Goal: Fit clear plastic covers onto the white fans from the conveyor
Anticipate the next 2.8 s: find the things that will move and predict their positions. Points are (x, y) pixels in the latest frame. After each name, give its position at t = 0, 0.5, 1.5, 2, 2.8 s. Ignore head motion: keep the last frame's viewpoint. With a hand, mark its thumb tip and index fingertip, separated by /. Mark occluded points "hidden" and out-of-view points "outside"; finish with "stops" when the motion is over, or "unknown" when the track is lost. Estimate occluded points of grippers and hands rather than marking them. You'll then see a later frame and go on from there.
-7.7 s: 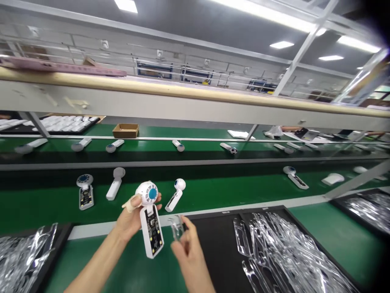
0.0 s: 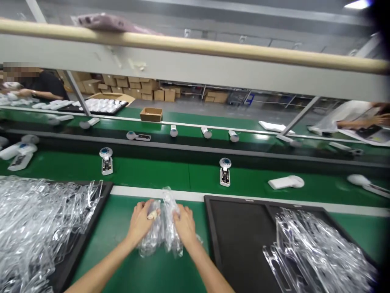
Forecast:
bundle of wrapped clear covers: (161, 226) (154, 229) (158, 234) (146, 219) (157, 244)
left hand: (158, 208)/(154, 199) (144, 208)/(145, 210) (129, 201)/(135, 207) (120, 199)/(120, 208) (126, 229)/(126, 226)
right hand: (178, 212)/(176, 206) (192, 210)/(187, 208) (160, 211)/(157, 208) (163, 211)/(162, 215) (172, 210)/(176, 206)

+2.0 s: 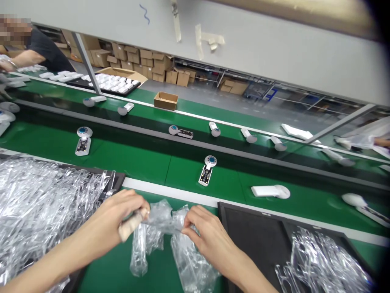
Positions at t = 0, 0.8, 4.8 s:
white handheld fan: (207, 170) (207, 170) (136, 164)
left hand: (143, 219)/(142, 228) (137, 231)/(136, 225) unknown
right hand: (185, 230)/(187, 236) (186, 218)/(190, 212) (133, 173)/(136, 171)

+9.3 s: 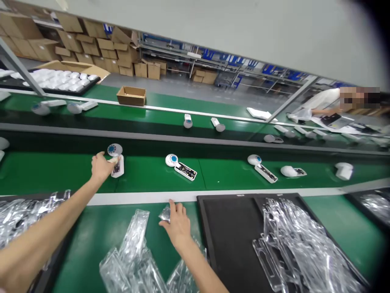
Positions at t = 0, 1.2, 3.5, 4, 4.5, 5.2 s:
white handheld fan: (116, 160) outside stops
white handheld fan: (181, 167) (181, 167) (101, 165) (100, 176) (139, 248) (109, 163)
bundle of wrapped clear covers: (146, 265) outside (150, 286) stops
clear plastic cover: (118, 167) outside stops
clear plastic cover: hidden hidden hidden hidden (163, 240) (115, 170)
left hand: (127, 158)/(118, 157) (124, 251)/(127, 258) unknown
right hand: (167, 223)/(170, 203) (181, 262)/(173, 256) (108, 172)/(112, 160) (117, 186)/(110, 171) (186, 209)/(172, 224) (132, 232)/(135, 216)

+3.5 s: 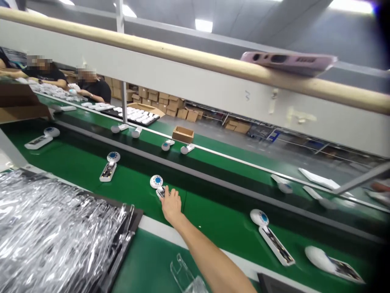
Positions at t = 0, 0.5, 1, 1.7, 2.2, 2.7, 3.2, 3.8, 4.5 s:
white handheld fan: (159, 188) (163, 200) outside (175, 191) (174, 188) stops
white handheld fan: (271, 236) (271, 236) (271, 236) (271, 236) (255, 218) (324, 255) (310, 271) (203, 198) (222, 227)
clear plastic cover: (181, 271) (181, 271) (183, 270) (185, 269) (269, 267) (260, 248) (280, 276) (204, 209) (226, 235)
clear plastic cover: hidden hidden outside (181, 201) (175, 194) stops
right hand: (163, 197)/(167, 186) (173, 216)/(170, 198) (280, 291)/outside (178, 287)/(183, 264) (261, 273)/(242, 260) (245, 254)/(249, 234) (273, 263)/(257, 244) (213, 254)/(214, 255) outside

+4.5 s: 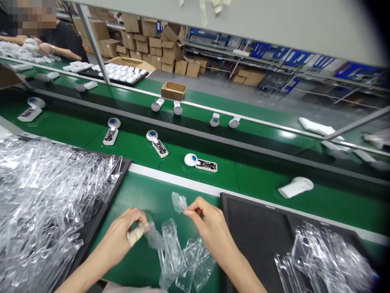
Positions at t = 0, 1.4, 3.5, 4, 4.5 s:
white handheld fan: (200, 163) (200, 163) (136, 144) (129, 141) (120, 190)
left hand: (147, 220)/(145, 228) (159, 279)/(162, 280) unknown
right hand: (186, 207)/(189, 214) (201, 275)/(194, 280) (142, 150)/(140, 143) (136, 147)/(134, 139) (140, 206)/(134, 179)

